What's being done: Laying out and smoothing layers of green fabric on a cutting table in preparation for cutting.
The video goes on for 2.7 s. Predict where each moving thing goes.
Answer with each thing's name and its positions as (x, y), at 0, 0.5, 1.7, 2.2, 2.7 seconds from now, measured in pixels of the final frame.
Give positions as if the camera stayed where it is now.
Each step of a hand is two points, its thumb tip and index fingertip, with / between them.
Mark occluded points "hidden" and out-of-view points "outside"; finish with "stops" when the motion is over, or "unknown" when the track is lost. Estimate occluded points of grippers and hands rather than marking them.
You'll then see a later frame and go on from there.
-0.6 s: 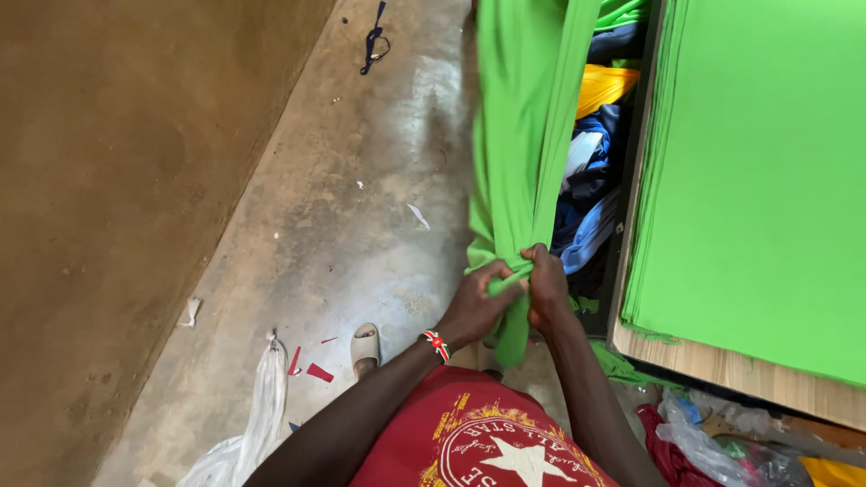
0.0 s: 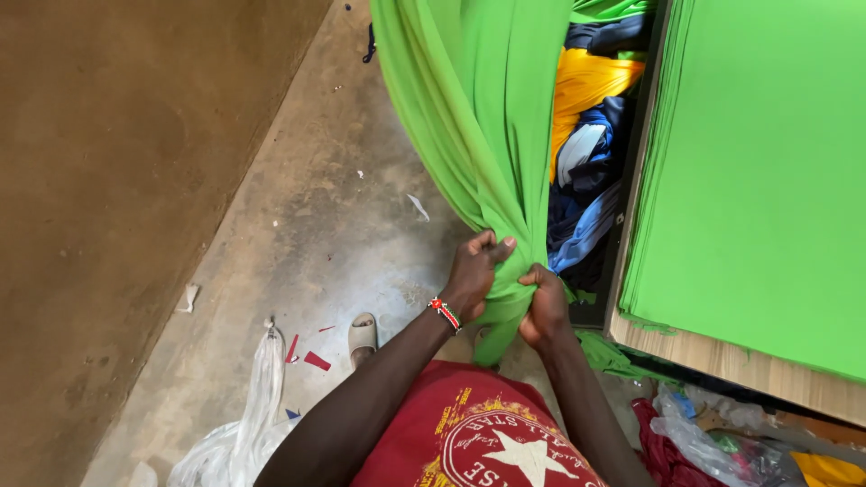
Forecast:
long green fabric sheet: (487, 142) (542, 157) (503, 178) (496, 186) (522, 208)
left hand: (512, 238)/(498, 249) (498, 263)/(490, 252) (551, 257)/(529, 266) (506, 234)/(499, 244) (494, 237)/(483, 231)
right hand: (517, 273)/(506, 257) (521, 272)/(520, 265) (521, 323)/(518, 303) (545, 312)/(547, 307) (624, 283)/(606, 288)

